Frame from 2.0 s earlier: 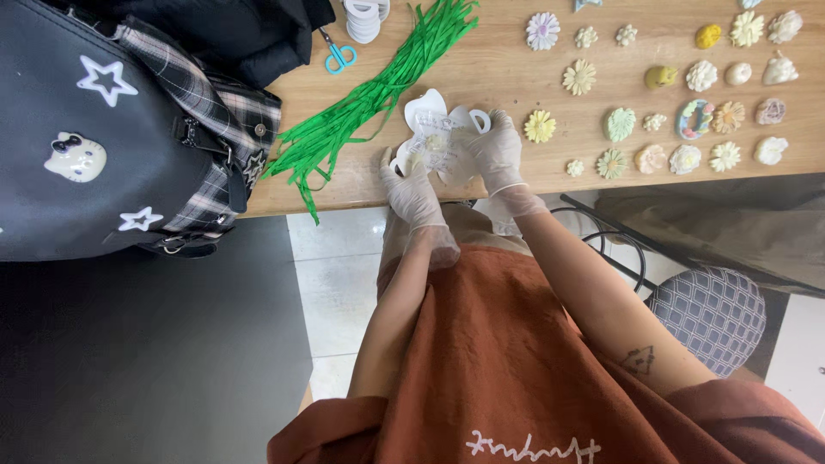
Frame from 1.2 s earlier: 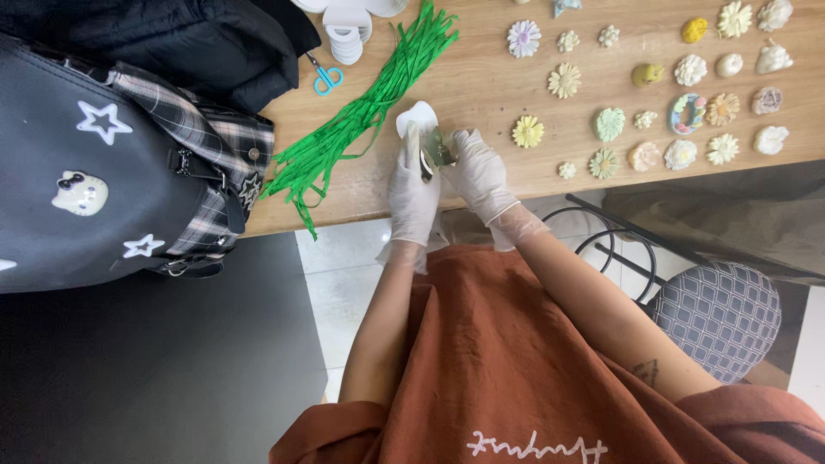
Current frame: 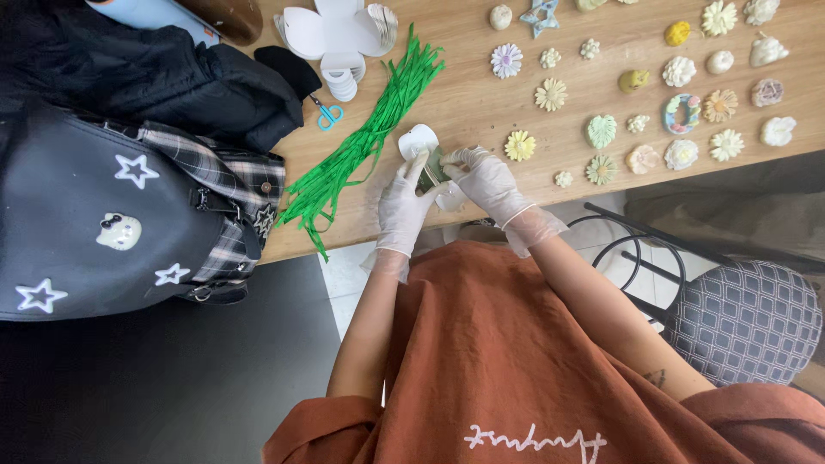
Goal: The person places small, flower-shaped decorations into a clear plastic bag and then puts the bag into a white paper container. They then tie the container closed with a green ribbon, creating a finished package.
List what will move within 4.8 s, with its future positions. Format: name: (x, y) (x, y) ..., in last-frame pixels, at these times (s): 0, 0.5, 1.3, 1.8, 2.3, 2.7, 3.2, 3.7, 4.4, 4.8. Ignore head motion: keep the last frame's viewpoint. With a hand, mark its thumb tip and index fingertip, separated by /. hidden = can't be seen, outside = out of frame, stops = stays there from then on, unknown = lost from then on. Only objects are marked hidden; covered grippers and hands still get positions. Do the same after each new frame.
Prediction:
white and green leaf-print paper gift box: (431, 168) (430, 171) (443, 168) (445, 164) (442, 166) (437, 173) (435, 176) (445, 176) stops
left hand: (445, 188)/(422, 150) (445, 189)/(429, 153) (441, 175)/(437, 174) (438, 178)/(435, 177) (438, 178)/(434, 177) (426, 184)/(420, 159) (411, 187)/(409, 166) (430, 186)/(435, 158) (445, 185)/(440, 166) (443, 185)/(441, 172)
right hand: (447, 169)/(446, 160) (441, 178)/(445, 167) (452, 176)/(453, 163) (450, 177)/(459, 157) (448, 180)/(452, 157) (449, 185)/(448, 164) (449, 185)/(448, 164) (451, 185)/(450, 164) (466, 177)/(462, 161) (458, 173)/(463, 157)

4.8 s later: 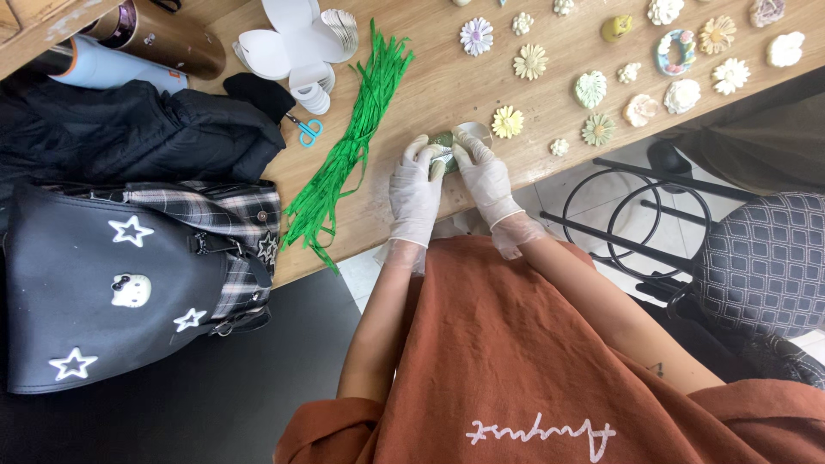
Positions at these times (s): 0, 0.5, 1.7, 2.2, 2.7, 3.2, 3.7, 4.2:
white and green leaf-print paper gift box: (443, 151) (446, 163) (425, 144) (433, 144) (440, 141) (439, 142) (440, 146) (428, 152)
left hand: (442, 166)/(437, 153) (442, 144)/(441, 127) (416, 159)/(404, 139) (430, 159)/(413, 138) (439, 154)/(434, 138) (437, 158)/(430, 149) (438, 158)/(432, 148) (418, 166)/(406, 148)
right hand: (455, 151)/(457, 132) (462, 196)/(455, 186) (438, 152)/(428, 129) (445, 143)/(449, 116) (448, 143)/(453, 122) (443, 143)/(454, 143) (449, 139)/(465, 137) (440, 153)/(437, 143)

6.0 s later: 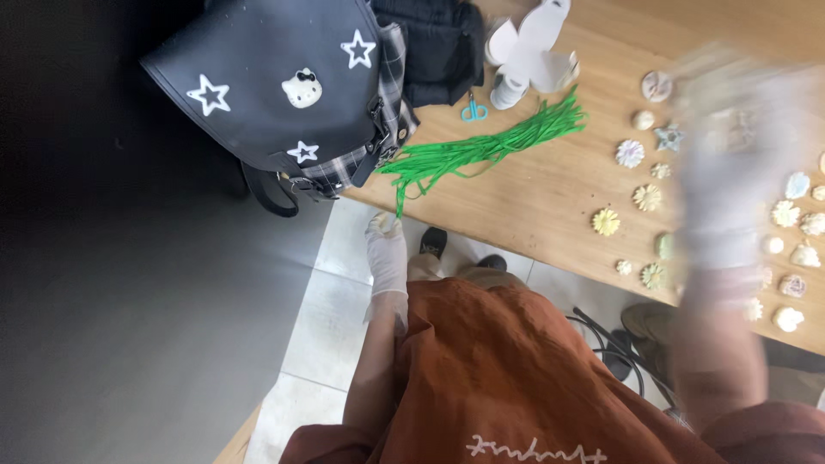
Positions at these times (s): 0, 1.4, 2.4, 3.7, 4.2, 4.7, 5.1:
single green ribbon: hidden (448, 182) (478, 202) (823, 191) outside outside outside
left hand: (396, 223)/(384, 216) (438, 177)/(436, 162) (451, 173)/(448, 137) (805, 209)/outside outside outside outside
right hand: (659, 118)/(671, 113) (450, 195)/(450, 191) (495, 201)/(497, 198) outside outside outside outside

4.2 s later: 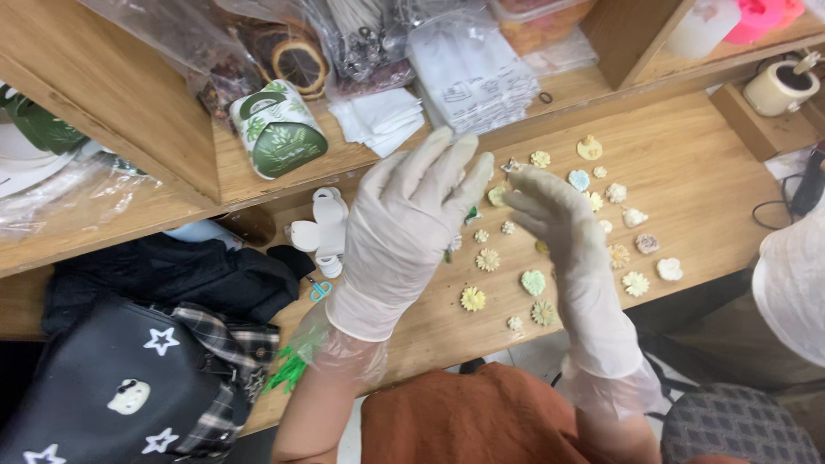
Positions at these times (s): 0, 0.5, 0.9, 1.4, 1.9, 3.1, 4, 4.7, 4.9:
white and green leaf-print paper gift box: (278, 130) (278, 130) (278, 130) (278, 130) (278, 130) (288, 160) (291, 178) (296, 180) (293, 184)
single green ribbon: (473, 213) (519, 216) (470, 169) (301, 91) (289, 173) (294, 141) (320, 140) (296, 137) (288, 157)
left hand: (457, 202)/(481, 157) (491, 172)/(513, 116) (445, 257)/(411, 182) (337, 310)/(282, 216) (219, 171)/(236, 125) (282, 158)/(172, 90) (264, 178)/(222, 92) (274, 173)/(242, 115) (267, 170)/(239, 118)
right hand: (575, 222)/(529, 176) (528, 194)/(521, 214) (485, 173)/(480, 182) (321, 96)/(322, 97) (352, 187)/(351, 177) (314, 150)/(310, 158) (342, 136)/(332, 154) (322, 136)/(319, 148) (312, 155)/(313, 167)

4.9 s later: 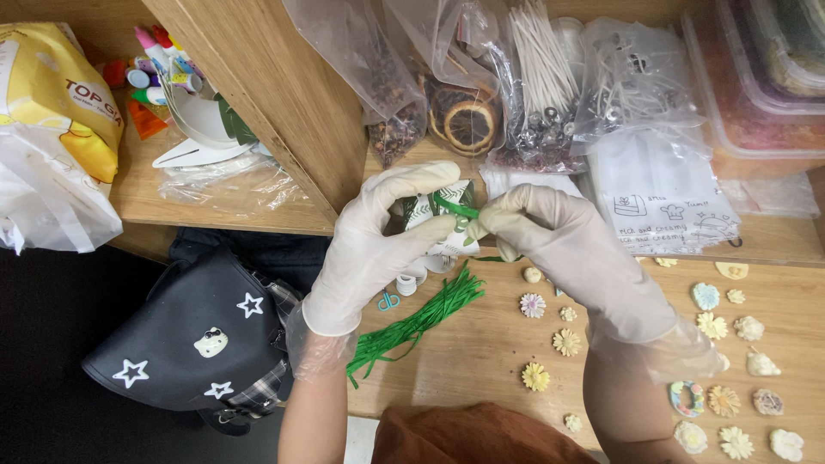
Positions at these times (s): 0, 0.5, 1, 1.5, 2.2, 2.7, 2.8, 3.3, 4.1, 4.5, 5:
white and green leaf-print paper gift box: (441, 218) (445, 218) (457, 207) (455, 203) (464, 207) (460, 208) (460, 210) (489, 205) (456, 154) (441, 179) (447, 215)
single green ribbon: (464, 211) (460, 204) (462, 195) (460, 190) (444, 190) (439, 189) (438, 189) (472, 170) (458, 132) (469, 160) (464, 199)
left hand: (449, 229)/(446, 177) (440, 233)/(439, 169) (429, 213)/(416, 172) (419, 201)/(377, 158) (423, 181)/(406, 189) (362, 153)/(367, 161) (344, 132)/(358, 148) (257, 47)/(287, 66) (311, 98)/(292, 33) (356, 49)/(359, 0) outside
right hand: (489, 218)/(483, 227) (477, 210)/(477, 212) (464, 186)/(469, 187) (460, 189)/(462, 184) (458, 196)/(462, 189) (489, 201)/(488, 185) (508, 200)/(507, 187) (562, 191)/(568, 172) (607, 88)/(613, 72) (594, 119)/(582, 82) (598, 66)/outside

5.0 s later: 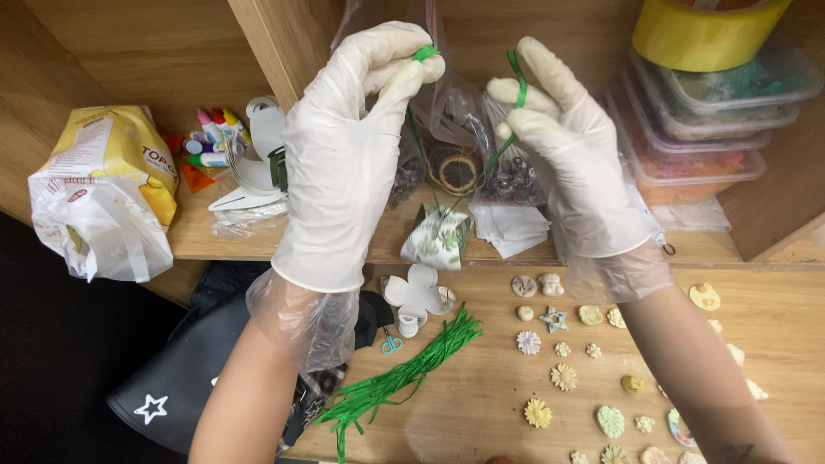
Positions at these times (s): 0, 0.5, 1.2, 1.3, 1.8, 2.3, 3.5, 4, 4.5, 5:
white and green leaf-print paper gift box: (437, 238) (438, 222) (441, 224) (441, 223) (460, 218) (433, 205) (462, 208) (463, 239) (454, 226) (423, 216)
single green ribbon: (445, 200) (481, 138) (444, 146) (443, 146) (453, 98) (436, 64) (444, 133) (453, 166) (405, 147) (392, 144)
left hand: (419, 75)/(416, 37) (428, 36)/outside (446, 32)/outside (447, 31)/outside (454, 126)/(443, 103) (410, 95)/(426, 88) (478, 138)/(491, 138) (485, 152)/(498, 152) (453, 144)/(469, 152) (428, 137)/(451, 149)
right hand: (518, 120)/(525, 60) (493, 105)/outside (467, 103)/(470, 99) (461, 105)/(464, 99) (461, 65)/(464, 63) (493, 51)/(496, 50) (451, 126)/(474, 81) (464, 137)/(479, 87) (505, 89)/(481, 86) (477, 171)/(470, 179)

